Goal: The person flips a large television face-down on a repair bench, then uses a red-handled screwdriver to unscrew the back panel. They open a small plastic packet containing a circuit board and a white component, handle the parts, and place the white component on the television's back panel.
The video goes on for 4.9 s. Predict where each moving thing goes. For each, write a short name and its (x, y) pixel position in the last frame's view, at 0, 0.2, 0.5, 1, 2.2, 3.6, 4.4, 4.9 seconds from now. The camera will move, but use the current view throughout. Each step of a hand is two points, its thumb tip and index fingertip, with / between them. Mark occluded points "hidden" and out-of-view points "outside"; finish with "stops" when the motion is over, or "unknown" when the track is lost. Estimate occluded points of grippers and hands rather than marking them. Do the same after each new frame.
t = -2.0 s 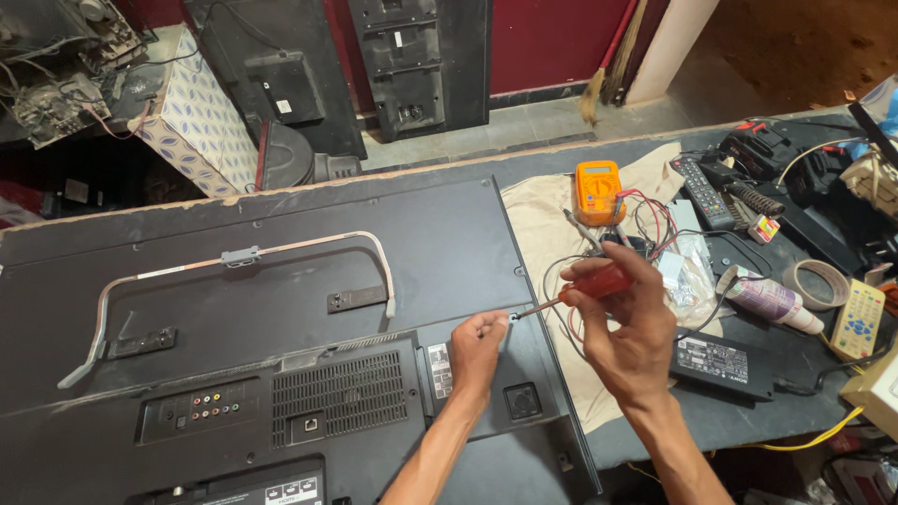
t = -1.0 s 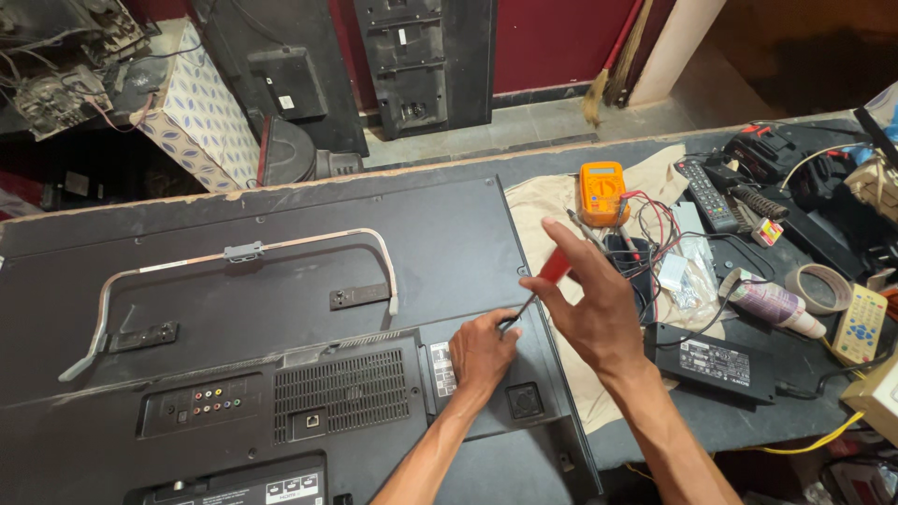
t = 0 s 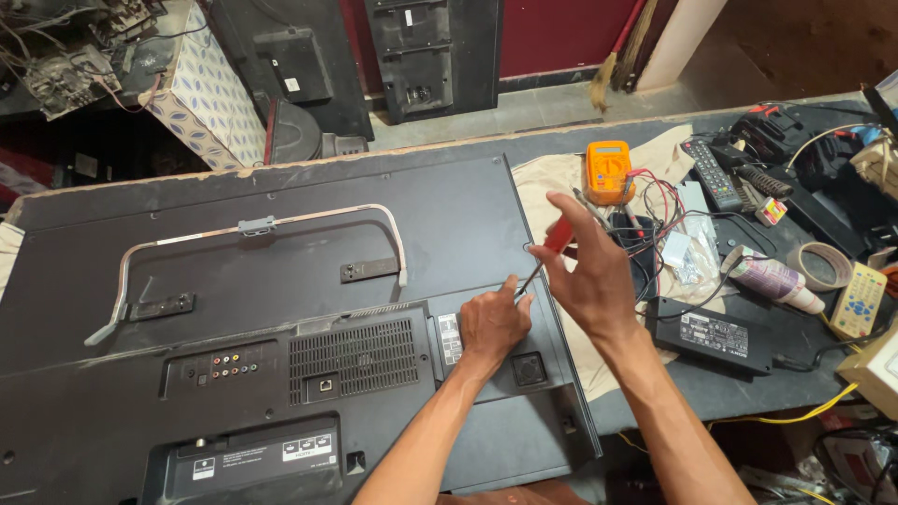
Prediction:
right hand: (528, 247)/(554, 189) (539, 250)/(556, 190) (531, 250)/(547, 189) (534, 252)/(552, 190) (525, 251)/(551, 190) (534, 255)/(543, 198) (533, 250)/(531, 199) (534, 251)/(539, 195)

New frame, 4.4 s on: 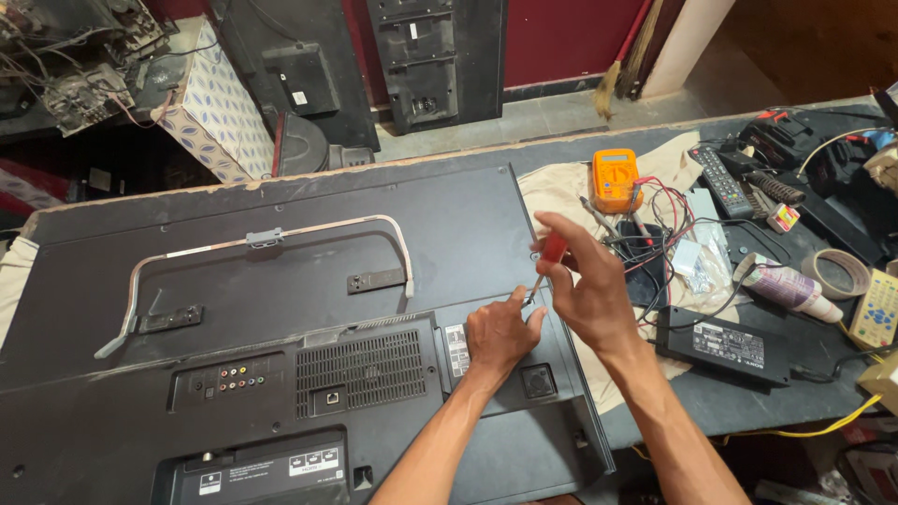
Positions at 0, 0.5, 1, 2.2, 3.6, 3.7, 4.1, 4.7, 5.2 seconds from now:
red-handled screwdriver: (549, 261) (550, 259) (546, 265) (595, 333) (635, 369) (637, 370) (650, 381) (733, 438) (677, 449)
left hand: (544, 311)/(524, 289) (543, 312)/(523, 286) (544, 311)/(524, 289) (470, 345)/(484, 333) (487, 362)/(497, 352) (490, 361)/(499, 354) (509, 373)/(518, 370) (539, 374)/(561, 381) (558, 448)/(586, 432)
right hand: (541, 260)/(538, 208) (541, 261)/(546, 205) (542, 266)/(544, 215) (594, 330)/(671, 286) (635, 367)/(731, 326) (639, 370)/(732, 327) (640, 386)/(745, 330) (721, 435)/(858, 401) (677, 457)/(738, 406)

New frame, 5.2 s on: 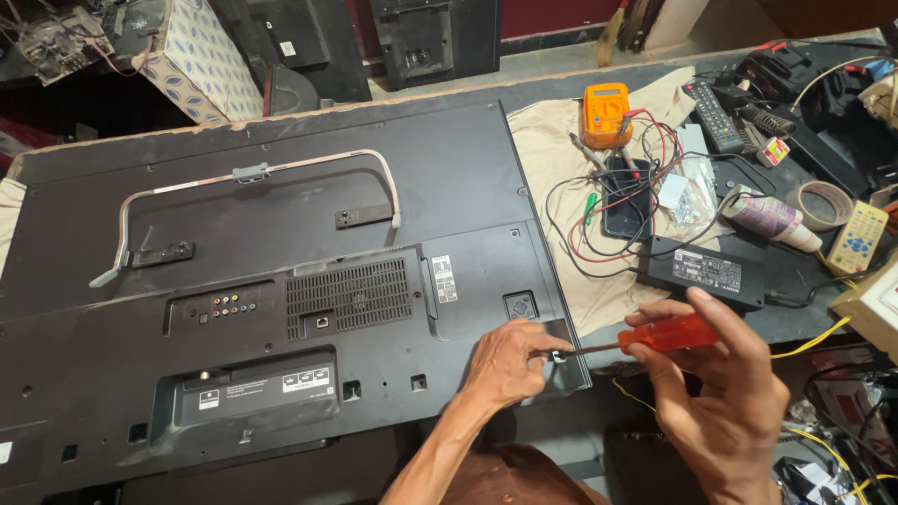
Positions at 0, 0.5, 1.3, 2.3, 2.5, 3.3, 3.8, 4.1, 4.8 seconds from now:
red-handled screwdriver: (643, 338) (630, 341) (609, 346) (596, 347) (594, 338) (585, 347) (591, 341) (583, 345) (581, 345)
left hand: (538, 363)/(566, 349) (537, 366)/(565, 348) (563, 380)/(560, 352) (568, 364)/(571, 353) stops
right hand: (643, 349)/(699, 290) (630, 348)/(680, 295) (610, 347)/(643, 288) (591, 357)/(600, 304) (580, 350)/(612, 298) (573, 347)/(609, 301) (570, 335)/(626, 285) (571, 347)/(609, 298) (565, 340)/(614, 289)

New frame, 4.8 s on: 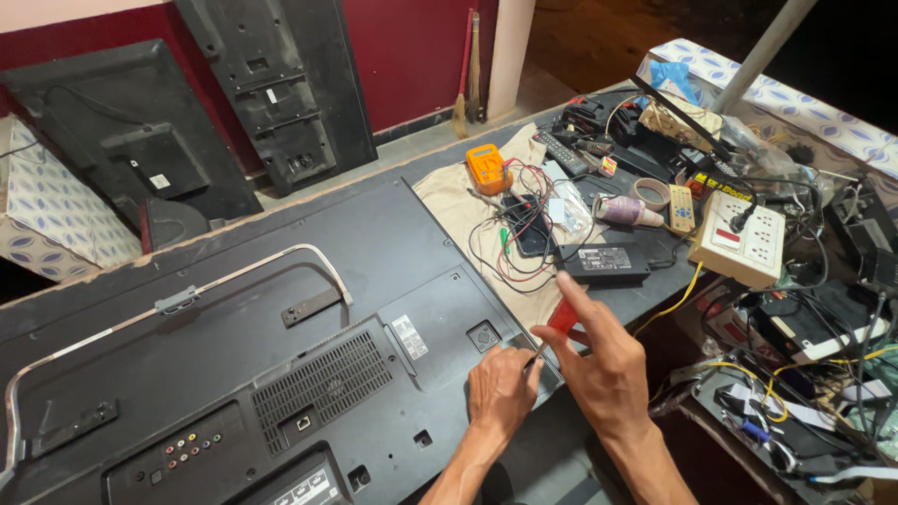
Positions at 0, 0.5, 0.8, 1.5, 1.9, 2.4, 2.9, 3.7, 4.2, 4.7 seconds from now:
red-handled screwdriver: (556, 327) (552, 334) (551, 335) (550, 327) (555, 331) (554, 328) (558, 323) (565, 270) (518, 260) (533, 238)
left hand: (540, 364)/(534, 358) (542, 365)/(534, 358) (545, 374)/(534, 349) (547, 376)/(536, 350) (547, 375)/(535, 357) (547, 377)/(535, 358) (547, 377)/(537, 356) (496, 352)/(500, 327) (475, 336)/(473, 327) (458, 313)/(457, 305)
right hand: (541, 331)/(563, 273) (538, 330)/(554, 280) (539, 330)/(559, 280) (548, 332)/(558, 284) (551, 327)/(577, 284) (554, 333)/(563, 288) (550, 337)/(567, 284) (567, 287)/(610, 280) (511, 310)/(512, 294) (562, 197)/(569, 181)

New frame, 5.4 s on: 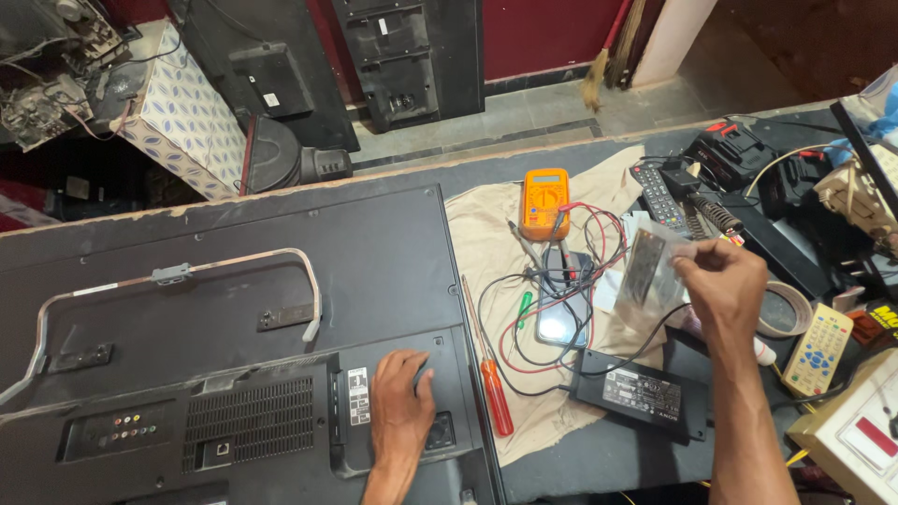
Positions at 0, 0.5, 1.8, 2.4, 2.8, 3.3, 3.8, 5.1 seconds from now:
clear plastic packet: (650, 271) (533, 292) (429, 316) (433, 306) (403, 342) (334, 347) (382, 335) (480, 316)
small blue circuit board: (643, 267) (518, 283) (426, 326) (423, 317) (401, 356) (437, 316) (426, 293) (414, 283)
left hand: (427, 374)/(425, 354) (516, 311)/(494, 268) (411, 326)/(413, 321) (437, 339)/(431, 324) (355, 338)/(376, 302) (288, 348)/(292, 308) (342, 335)/(356, 293) (542, 332)/(464, 292)
right hand: (678, 257)/(678, 252) (565, 273)/(568, 265) (450, 313)/(458, 299) (454, 325)/(454, 316) (445, 344)/(434, 347) (480, 308)/(470, 310) (461, 323)/(463, 311) (517, 317)/(524, 306)

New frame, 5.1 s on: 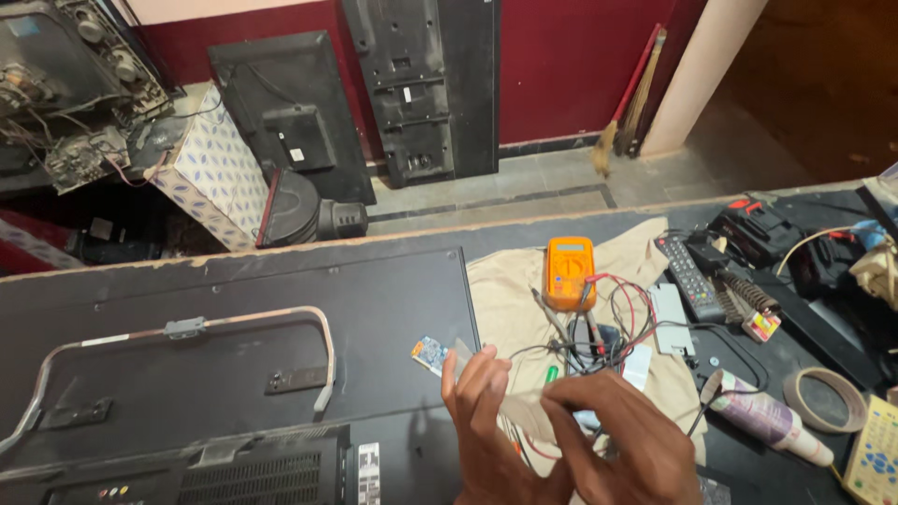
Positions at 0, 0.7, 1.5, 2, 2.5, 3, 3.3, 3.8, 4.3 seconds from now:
clear plastic packet: (514, 403) (523, 406) (485, 390) (484, 389) (511, 391) (510, 397) (517, 397) (510, 384) (498, 391)
white-grey cover plate: (671, 320) (671, 320) (667, 305) (719, 275) (729, 273) (563, 370) (525, 379) (508, 379) (496, 389)
left hand: (581, 424)/(499, 377) (566, 389)/(510, 365) (513, 396)/(463, 348) (512, 397)/(468, 348) (535, 404)/(502, 349) (541, 410)/(510, 352) (540, 409)/(513, 353) (544, 398)/(506, 343) (530, 407)/(486, 350)
right hand: (553, 405)/(563, 395) (547, 388)/(555, 360) (649, 309)/(681, 290) (692, 291)/(725, 256) (724, 285)/(780, 247) (582, 396)/(604, 331) (538, 406)/(534, 345) (585, 394)/(576, 340) (701, 349)/(695, 330)

